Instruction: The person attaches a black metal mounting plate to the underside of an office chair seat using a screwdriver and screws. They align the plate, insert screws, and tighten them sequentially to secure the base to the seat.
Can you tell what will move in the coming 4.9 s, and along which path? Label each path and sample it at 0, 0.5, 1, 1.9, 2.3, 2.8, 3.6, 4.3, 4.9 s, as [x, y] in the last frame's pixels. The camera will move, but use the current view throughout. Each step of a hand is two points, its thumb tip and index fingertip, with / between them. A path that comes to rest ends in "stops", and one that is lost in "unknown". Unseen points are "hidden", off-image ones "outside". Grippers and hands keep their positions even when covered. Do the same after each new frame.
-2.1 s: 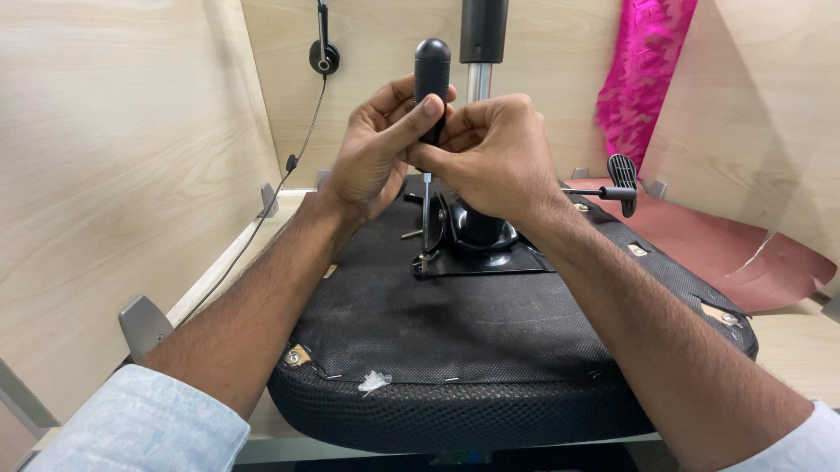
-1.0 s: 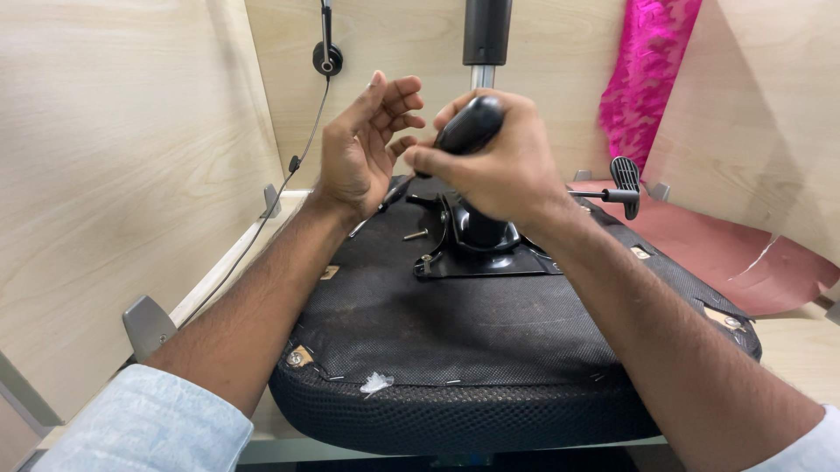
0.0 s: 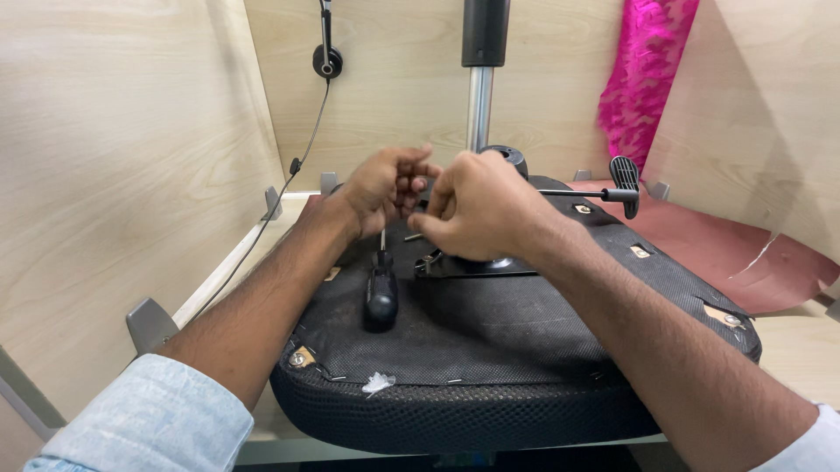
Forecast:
left hand: [429, 143]/[440, 176] [395, 146]/[402, 158] [402, 145]/[405, 157] [402, 133]/[410, 159] [410, 134]/[414, 160] [414, 156]/[424, 172] [447, 205]/[437, 220] [438, 188]/[436, 207] [425, 184]/[429, 197]
right hand: [431, 223]/[446, 228] [433, 263]/[447, 262] [429, 274]/[425, 258] [442, 261]/[412, 244] [436, 264]/[425, 260] [436, 261]/[412, 252] [445, 262]/[417, 262] [437, 267]/[430, 274] [422, 264]/[411, 266]

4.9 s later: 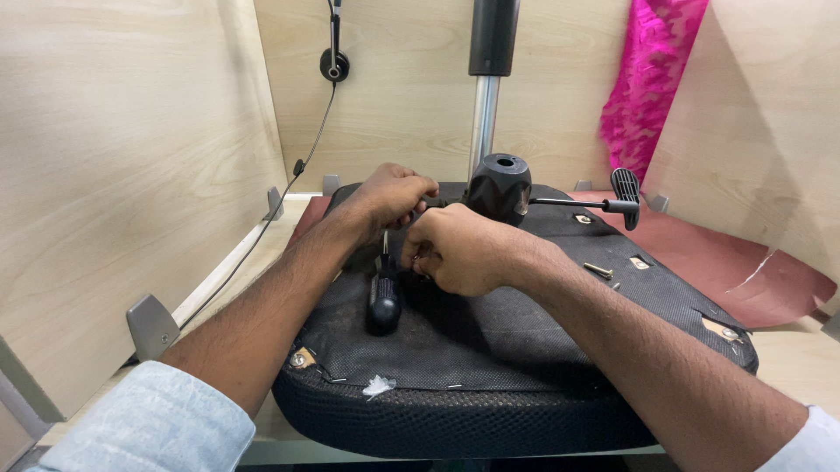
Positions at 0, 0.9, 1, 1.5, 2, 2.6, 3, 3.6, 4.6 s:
slim black-handled screwdriver: hidden hidden hidden hidden hidden [395, 190] [384, 152] [403, 118] [411, 119]
silver screw: hidden [434, 255] [436, 266] [547, 201] [562, 239] [552, 236] stops
left hand: [428, 188]/[432, 200] [437, 188]/[435, 206] [438, 188]/[437, 206] [432, 177]/[426, 191] [404, 186]/[406, 195] [400, 204]/[376, 191] [388, 138]/[395, 150] [411, 113]/[409, 113] [417, 120]/[415, 117]
right hand: [424, 267]/[412, 269] [450, 256]/[428, 259] [456, 267]/[430, 268] [560, 198]/[562, 189] [558, 229]/[557, 217] [517, 172]/[521, 174] [483, 153]/[484, 157] [439, 131]/[442, 139] [451, 129]/[456, 137]

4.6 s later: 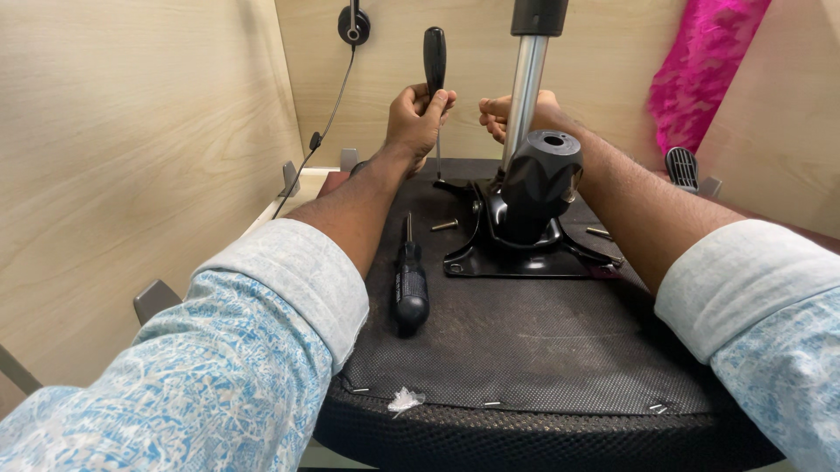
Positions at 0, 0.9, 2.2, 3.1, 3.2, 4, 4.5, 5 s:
slim black-handled screwdriver: [436, 92] [453, 99] [449, 92] [448, 91] [452, 93] stops
left hand: [442, 92]/[440, 90] [462, 105]/[460, 96] [453, 105]/[447, 102] [454, 103]/[452, 96] [456, 109]/[449, 102] [460, 103]/[459, 102] [455, 107]/[450, 105] [459, 113]/[450, 112]
right hand: [484, 104]/[488, 114] [470, 88]/[478, 96] [454, 64]/[459, 67] [455, 63]/[452, 66] [453, 66]/[453, 69] [458, 62]/[454, 58] [458, 64]/[457, 65] [459, 63]/[459, 67]

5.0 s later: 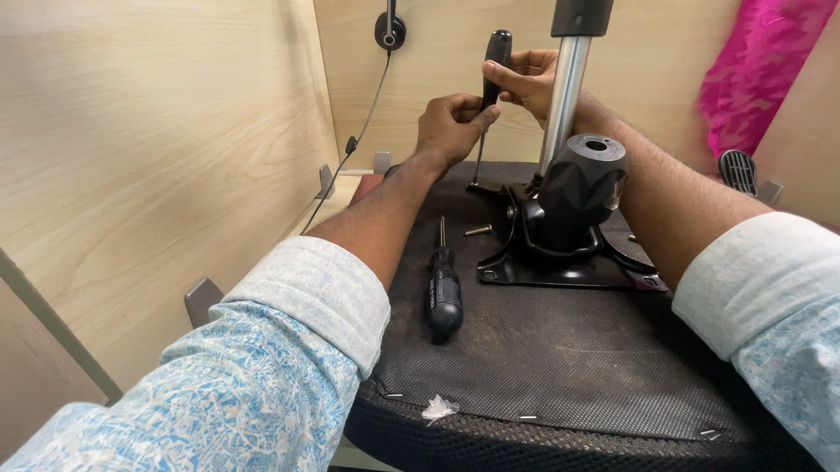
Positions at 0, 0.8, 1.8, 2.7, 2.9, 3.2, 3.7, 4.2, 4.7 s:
left hand: [491, 116]/[482, 114] [492, 117]/[484, 113] [494, 105]/[488, 100] [494, 112]/[484, 105] [492, 108]/[489, 98] [495, 112]/[483, 104] [491, 105]/[488, 102] [489, 114]/[481, 105] [493, 115]/[483, 107]

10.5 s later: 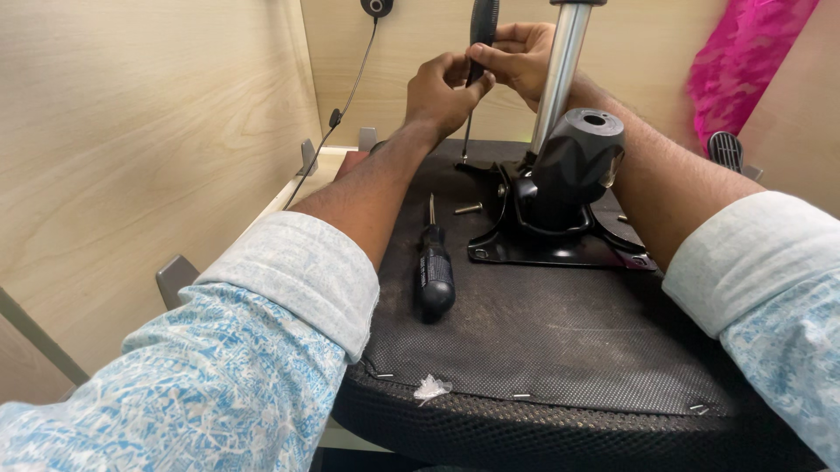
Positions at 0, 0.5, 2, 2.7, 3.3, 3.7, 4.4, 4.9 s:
right hand: [481, 49]/[478, 41] [478, 57]/[479, 47] [492, 37]/[486, 43] [490, 30]/[490, 33] [494, 26]/[490, 25] [487, 32]/[487, 31] stops

